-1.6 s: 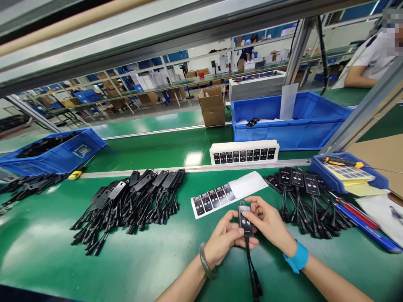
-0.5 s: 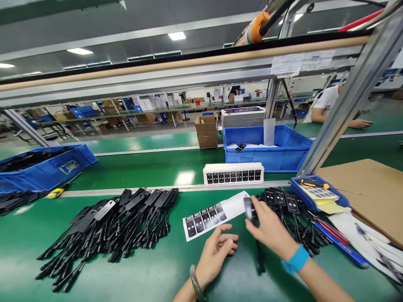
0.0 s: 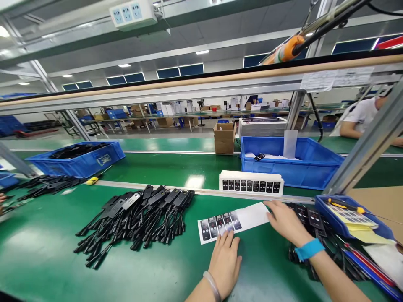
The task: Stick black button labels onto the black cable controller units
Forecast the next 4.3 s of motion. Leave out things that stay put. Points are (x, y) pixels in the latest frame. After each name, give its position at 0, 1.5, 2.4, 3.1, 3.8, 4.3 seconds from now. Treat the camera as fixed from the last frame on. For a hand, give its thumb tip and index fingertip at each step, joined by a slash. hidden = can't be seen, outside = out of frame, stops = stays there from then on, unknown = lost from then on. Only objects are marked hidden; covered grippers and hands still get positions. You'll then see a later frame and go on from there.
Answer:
black cable controller unit: hidden (203, 209) (255, 251) (257, 253) (248, 245) (248, 241)
black button label: (236, 220) (260, 237) (256, 250) (258, 253) (248, 244) (248, 240)
left hand: (236, 257)/(240, 239) (210, 213)/(206, 209) (264, 270)/(256, 246) (264, 263)/(257, 248) (246, 239)/(249, 239) (243, 237)/(245, 230)
right hand: (269, 212)/(263, 203) (268, 227)/(265, 233) (256, 238)/(257, 242) (256, 238)/(257, 238) (247, 253)/(244, 227) (248, 253)/(248, 223)

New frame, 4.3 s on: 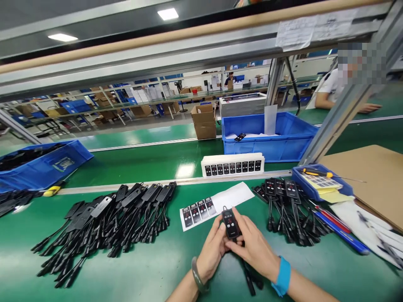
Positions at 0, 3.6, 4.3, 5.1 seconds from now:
black cable controller unit: hidden (238, 228) (243, 235) (245, 235)
black button label: (210, 206) (267, 211) (243, 234) (245, 235)
left hand: (225, 223)/(228, 213) (243, 237)/(236, 220) (247, 255)/(244, 227) (250, 247)/(246, 227)
right hand: (231, 236)/(230, 208) (273, 199)/(269, 204) (243, 220)/(244, 225) (244, 221)/(245, 226)

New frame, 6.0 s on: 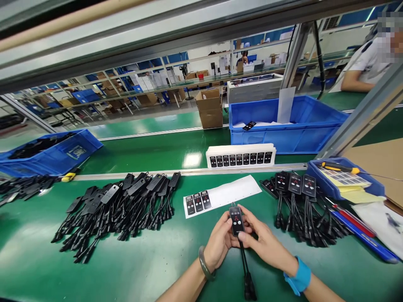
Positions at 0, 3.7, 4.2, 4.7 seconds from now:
black button label: (206, 200) hidden hidden (268, 225)

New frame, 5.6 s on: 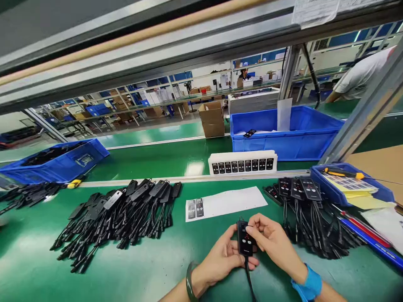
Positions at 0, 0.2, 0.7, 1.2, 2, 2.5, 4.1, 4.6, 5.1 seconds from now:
black cable controller unit: (176, 190) (176, 190) (176, 190) (176, 190) (176, 190) (176, 190) (176, 190) (176, 193) (231, 225)
black button label: (246, 238) (247, 239) (247, 240) (249, 241) (243, 238) (239, 232) hidden hidden hidden
black button label: (200, 208) (200, 208) (200, 208) (200, 208) (200, 208) (200, 208) (204, 206) (239, 224) (245, 227)
white label backing sheet: (225, 203) (225, 203) (225, 203) (225, 203) (225, 203) (225, 203) (232, 209) (227, 206) (227, 206)
left hand: (253, 261)/(248, 229) (253, 261)/(249, 230) (251, 254)/(250, 229) (251, 256)/(250, 227) (239, 232)/(243, 230) (243, 234)/(243, 226) (212, 214)/(212, 204) (174, 202)/(168, 195) (237, 238)/(236, 226)
right hand: (246, 227)/(250, 232) (245, 226)/(249, 231) (244, 227)/(249, 231) (245, 228)/(250, 231) (241, 260)/(239, 213) (242, 235)/(237, 214) (212, 201)/(213, 202) (246, 220)/(248, 220) (249, 215)/(252, 223)

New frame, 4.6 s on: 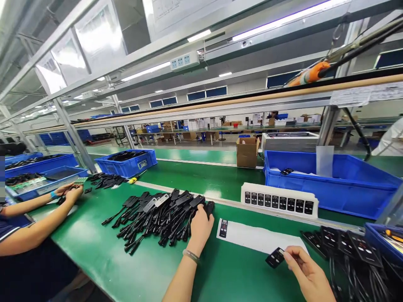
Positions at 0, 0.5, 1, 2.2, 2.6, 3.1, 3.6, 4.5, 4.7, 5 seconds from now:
black cable controller unit: (209, 209) (264, 259) (275, 275) (277, 275) (277, 275) (279, 278) (279, 280) (274, 278) (273, 277) (271, 280)
black button label: (275, 258) (282, 262) (278, 270) (292, 260) (280, 271) (280, 273) (281, 276) (276, 273) stops
left hand: (210, 216)/(205, 208) (275, 269)/(271, 259) (285, 294)/(278, 267) (287, 289)/(279, 271) (288, 288)/(281, 272) (289, 287)/(280, 274) (289, 287)/(280, 274) (272, 263)/(274, 270) (269, 261)/(273, 268) (276, 269)/(275, 269)
right hand: (284, 255)/(284, 258) (289, 248)/(291, 259) (278, 254)/(281, 263) (294, 248)/(295, 254) (281, 254)/(282, 264) (280, 257)/(282, 265) (280, 259)/(284, 265) (273, 281)/(270, 248) (272, 297)/(270, 243) (277, 271)/(267, 246)

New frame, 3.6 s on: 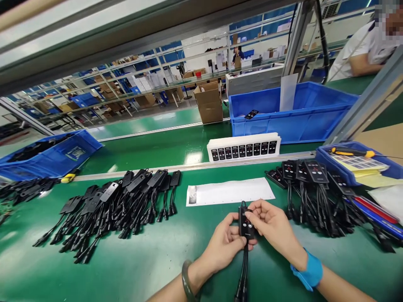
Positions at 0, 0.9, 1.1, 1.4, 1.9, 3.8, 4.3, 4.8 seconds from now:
black cable controller unit: (175, 179) (175, 179) (175, 179) (175, 179) (175, 179) (175, 179) (197, 192) (227, 210)
white label backing sheet: (229, 191) (229, 191) (229, 191) (229, 191) (229, 191) (214, 193) (221, 193) (229, 192)
left hand: (254, 237)/(246, 222) (238, 217)/(241, 220) (236, 216)/(240, 219) (242, 222)/(242, 219) (245, 227)/(243, 213) (207, 199)/(197, 181) unknown
right hand: (245, 211)/(249, 214) (240, 231)/(237, 200) (239, 247)/(237, 197) (243, 223)/(234, 200) (245, 229)/(234, 203) unknown

